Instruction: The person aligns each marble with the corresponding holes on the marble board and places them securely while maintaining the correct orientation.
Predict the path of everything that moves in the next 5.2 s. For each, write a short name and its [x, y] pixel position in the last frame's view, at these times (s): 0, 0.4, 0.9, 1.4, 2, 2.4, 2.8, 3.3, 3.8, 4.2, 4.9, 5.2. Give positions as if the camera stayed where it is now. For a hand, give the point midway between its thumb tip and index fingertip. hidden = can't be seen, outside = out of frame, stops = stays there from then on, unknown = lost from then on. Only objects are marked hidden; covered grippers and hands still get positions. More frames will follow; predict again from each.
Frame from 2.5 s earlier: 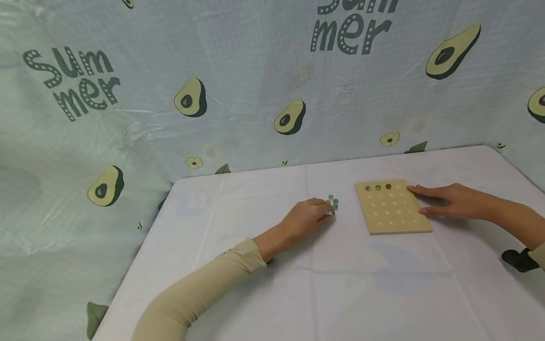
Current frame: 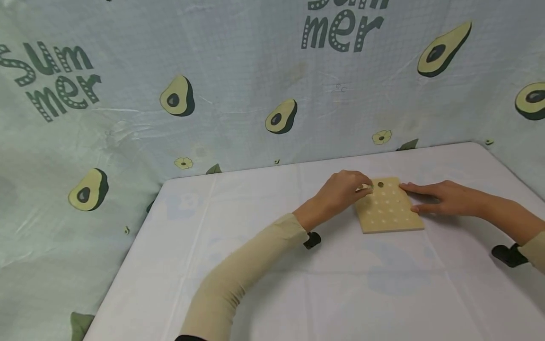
dark green glass marble: [370, 188] [378, 184] [379, 177] [386, 179] [390, 179] [392, 182] stops
left hand: [369, 190] [374, 187] [376, 179] [383, 179] [387, 180] [388, 182] [389, 183] [388, 182] [379, 176] [340, 171] [311, 192] [305, 210]

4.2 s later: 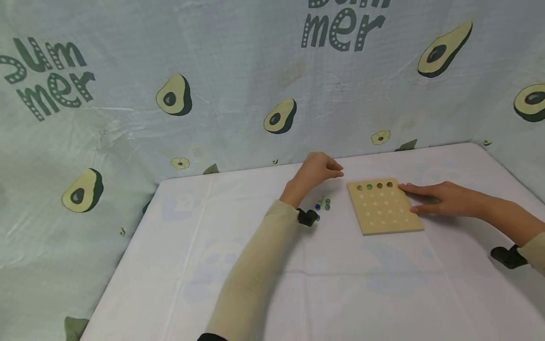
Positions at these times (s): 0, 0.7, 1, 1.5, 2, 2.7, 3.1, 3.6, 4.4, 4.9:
left hand: [339, 172] [310, 193] [304, 211] [303, 213] [305, 215] [308, 216] [312, 217] [315, 218] [313, 214] [312, 211]

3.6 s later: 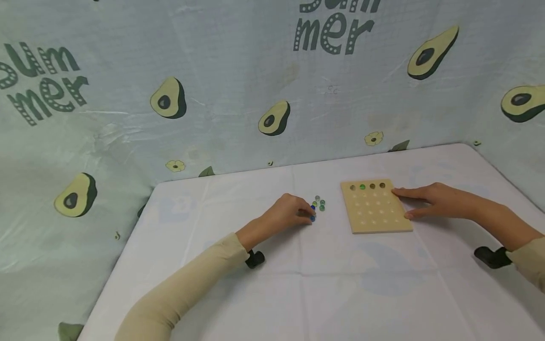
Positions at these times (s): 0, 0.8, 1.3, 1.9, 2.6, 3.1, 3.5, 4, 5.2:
light blue glass marble: [313, 218] [310, 214] [310, 210] [313, 206] [316, 203] [317, 201] [320, 198] [323, 193] [334, 190]
left hand: [310, 219] [308, 214] [307, 211] [310, 208] [312, 203] [312, 202] [317, 198] [320, 193] [333, 190]

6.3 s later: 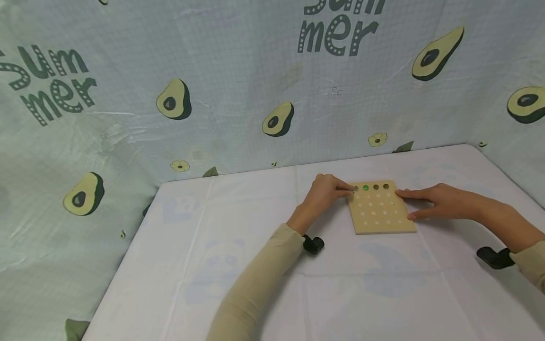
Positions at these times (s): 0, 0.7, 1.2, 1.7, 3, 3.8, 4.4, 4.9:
left hand: [349, 192] [353, 195] [356, 196] [358, 196] [315, 195] [318, 200] stops

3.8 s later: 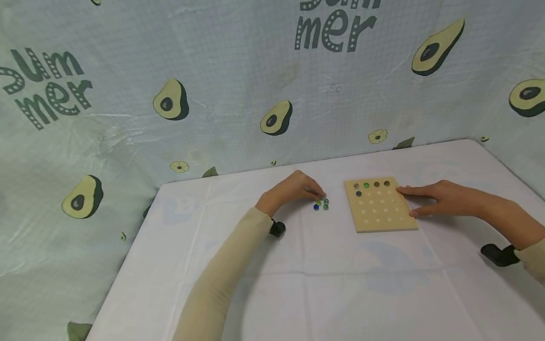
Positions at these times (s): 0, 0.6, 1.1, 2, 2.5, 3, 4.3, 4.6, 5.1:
clear greyish glass marble: [322, 197] [322, 197] [324, 195] [330, 188] [338, 191] [345, 194] [360, 197] [364, 196] [368, 195]
left hand: [318, 199] [319, 199] [320, 196] [326, 189] [334, 192] [342, 195] [357, 198] [359, 197] [364, 195]

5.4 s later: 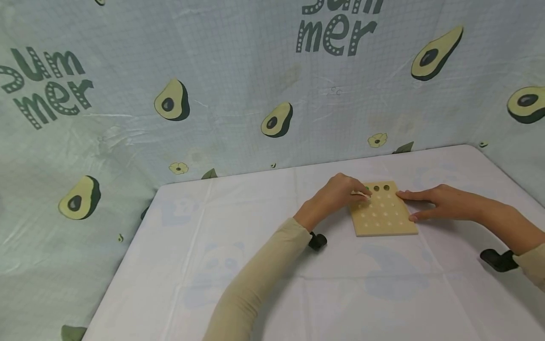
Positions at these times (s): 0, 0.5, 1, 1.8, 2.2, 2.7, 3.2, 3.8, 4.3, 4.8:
left hand: [365, 199] [366, 194] [364, 189] [367, 192] [368, 192] [366, 194] [354, 188] [312, 201] [311, 208] [313, 210]

